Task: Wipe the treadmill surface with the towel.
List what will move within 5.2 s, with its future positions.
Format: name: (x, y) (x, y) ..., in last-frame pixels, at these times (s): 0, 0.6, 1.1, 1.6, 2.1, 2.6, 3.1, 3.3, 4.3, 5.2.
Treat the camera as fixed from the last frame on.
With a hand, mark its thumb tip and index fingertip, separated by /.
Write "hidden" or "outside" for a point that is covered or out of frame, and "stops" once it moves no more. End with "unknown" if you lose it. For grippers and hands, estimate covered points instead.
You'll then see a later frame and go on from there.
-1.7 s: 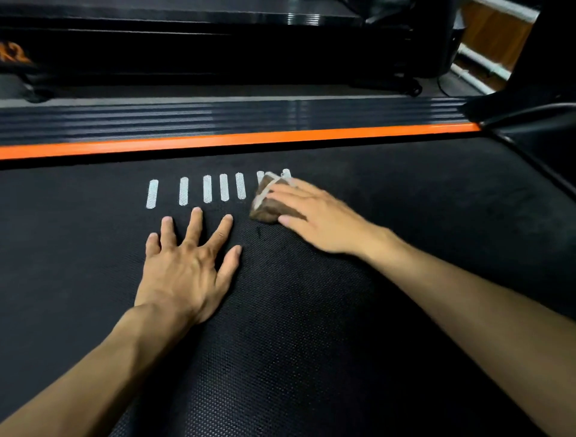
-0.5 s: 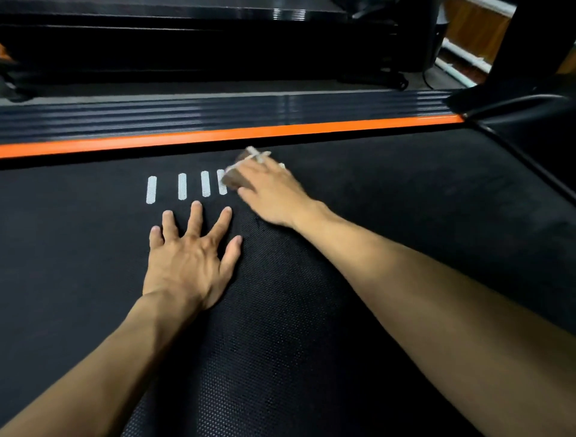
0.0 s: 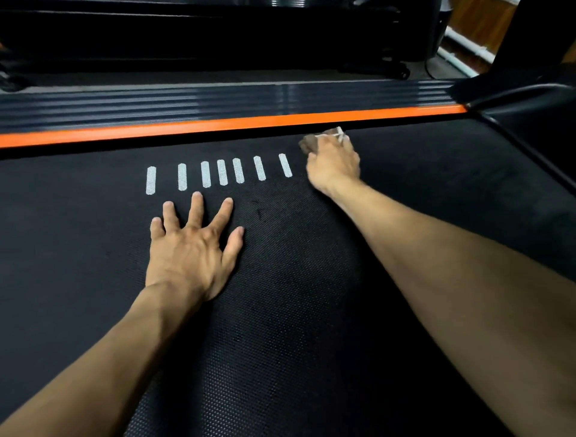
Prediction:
brown towel with white trim: (322, 141) (319, 141) (257, 264) (236, 256) (356, 269) outside (225, 417) outside outside outside
left hand: (240, 232)/(228, 197) (240, 230)/(227, 196) (225, 229)/(209, 198) (218, 231)/(218, 195) (178, 342)/(185, 282) outside/(135, 360) outside/(117, 325) outside/(107, 331) (43, 369)/(63, 307) (60, 365)/(76, 297)
right hand: (314, 156)/(320, 144) (315, 154)/(311, 137) (288, 267)/(254, 245) (248, 283)/(232, 250) (366, 299)/(346, 264) outside outside outside outside/(157, 413) outside

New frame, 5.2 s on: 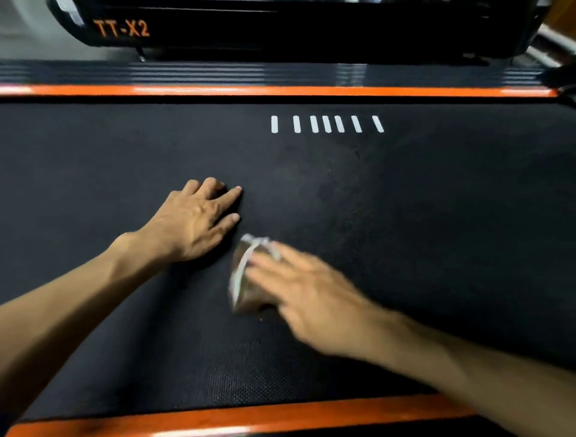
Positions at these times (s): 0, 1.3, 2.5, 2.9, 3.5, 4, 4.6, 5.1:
brown towel with white trim: (253, 274) (296, 187) (377, 124) (253, 134) (308, 106) (344, 115) (263, 219) (281, 203)
left hand: (239, 212)/(238, 184) (260, 188)/(255, 163) (248, 181)/(255, 159) (247, 180)/(256, 158) (246, 181)/(255, 158) (245, 181)/(254, 157) (232, 187)/(238, 165) (220, 189)/(220, 172)
right hand: (283, 298)/(246, 260) (315, 214)/(290, 188) (373, 142)/(367, 129) (269, 150)/(252, 134) (291, 119)/(289, 114) (351, 129)/(336, 122) (298, 236)/(260, 212) (298, 242)/(272, 212)

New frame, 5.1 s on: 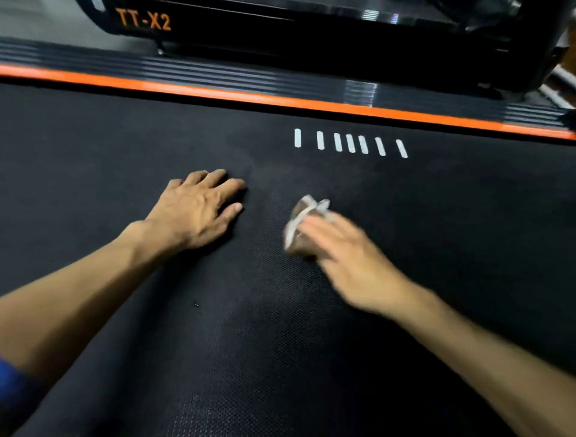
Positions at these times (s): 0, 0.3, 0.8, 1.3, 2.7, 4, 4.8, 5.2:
brown towel with white trim: (304, 225) (246, 294) (260, 269) (370, 190) (202, 378) (202, 274) (151, 323) (280, 190)
left hand: (241, 203)/(241, 184) (232, 211)/(220, 186) (214, 213)/(213, 186) (212, 217)/(215, 187) (145, 304)/(165, 255) (123, 276)/(143, 230) (114, 275)/(144, 230) (97, 273)/(136, 232)
right hand: (319, 268)/(294, 234) (294, 317)/(244, 284) (283, 314)/(245, 281) (377, 214)/(362, 187) (256, 397)/(187, 374) (219, 331)/(187, 296) (189, 371)/(145, 334) (290, 213)/(270, 188)

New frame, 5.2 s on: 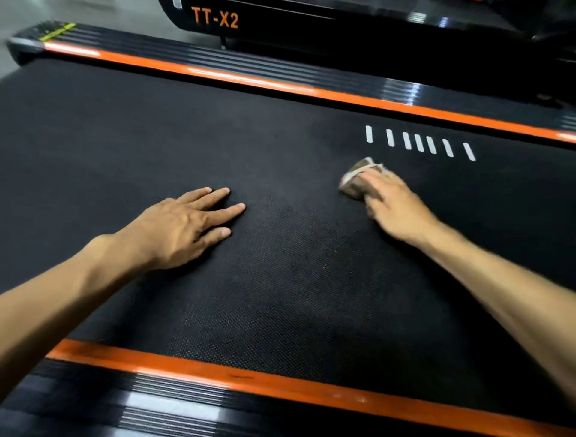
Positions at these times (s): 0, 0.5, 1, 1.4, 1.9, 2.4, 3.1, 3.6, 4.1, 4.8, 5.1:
brown towel with white trim: (360, 178) (231, 308) (312, 226) (328, 208) (227, 308) (351, 149) (342, 142) (300, 205) (225, 316) (214, 226) (175, 258)
left hand: (225, 229)/(245, 201) (228, 226)/(241, 199) (227, 226)/(242, 197) (228, 225)/(241, 197) (209, 215)/(226, 192) (204, 217)/(226, 195) (189, 207)/(213, 192) (190, 209)/(210, 191) (191, 208)/(214, 186) (97, 221)/(114, 203) (109, 225)/(119, 208)
right hand: (368, 200)/(350, 177) (277, 328)/(224, 300) (328, 270)/(296, 245) (366, 228)/(331, 208) (274, 336)/(224, 307) (349, 176)/(334, 159) (350, 167)/(329, 150) unknown

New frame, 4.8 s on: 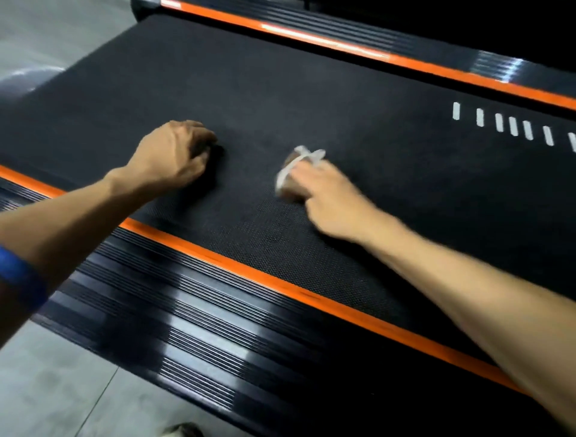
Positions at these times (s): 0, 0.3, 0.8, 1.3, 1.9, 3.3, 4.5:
brown towel with white trim: (296, 174) (260, 195) (264, 171) (398, 120) (371, 121) (317, 104) (327, 110)
left hand: (207, 153)/(216, 142) (213, 158)/(217, 148) (222, 138)/(219, 126) (246, 144)/(250, 119) (293, 127)/(289, 101) (283, 124)/(276, 104) (281, 127)/(276, 105)
right hand: (303, 211)/(278, 193) (295, 210)/(256, 191) (272, 208)/(254, 187) (407, 142)/(389, 123) (386, 145)/(353, 133) (338, 125)/(310, 108) (339, 135)/(319, 122)

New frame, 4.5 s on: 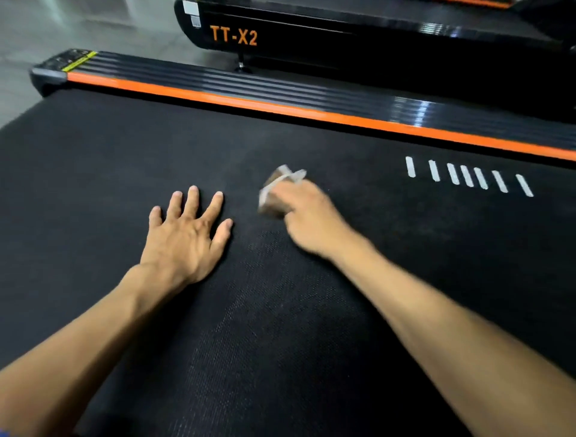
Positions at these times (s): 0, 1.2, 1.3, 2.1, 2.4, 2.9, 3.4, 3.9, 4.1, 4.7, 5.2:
brown towel with white trim: (278, 191) (181, 350) (123, 405) (228, 249) (114, 389) (115, 384) (90, 387) (244, 200) (235, 202) (277, 186) (142, 274)
left hand: (227, 221)/(217, 191) (150, 303)/(167, 256) (154, 291)/(168, 245) (124, 343)/(130, 299) (69, 372)/(54, 359) (41, 399)/(32, 394) (41, 400)/(7, 421) (21, 355)/outside (31, 295)/outside (50, 278)/(24, 321) (61, 277)/(35, 316)
right hand: (296, 219)/(271, 203) (209, 391)/(174, 354) (171, 420)/(118, 393) (239, 293)/(209, 271) (175, 389)/(105, 373) (170, 403)/(97, 379) (126, 411)/(63, 374) (266, 222)/(240, 205) (230, 240)/(213, 221) (276, 212)/(264, 196) (177, 290)/(146, 287)

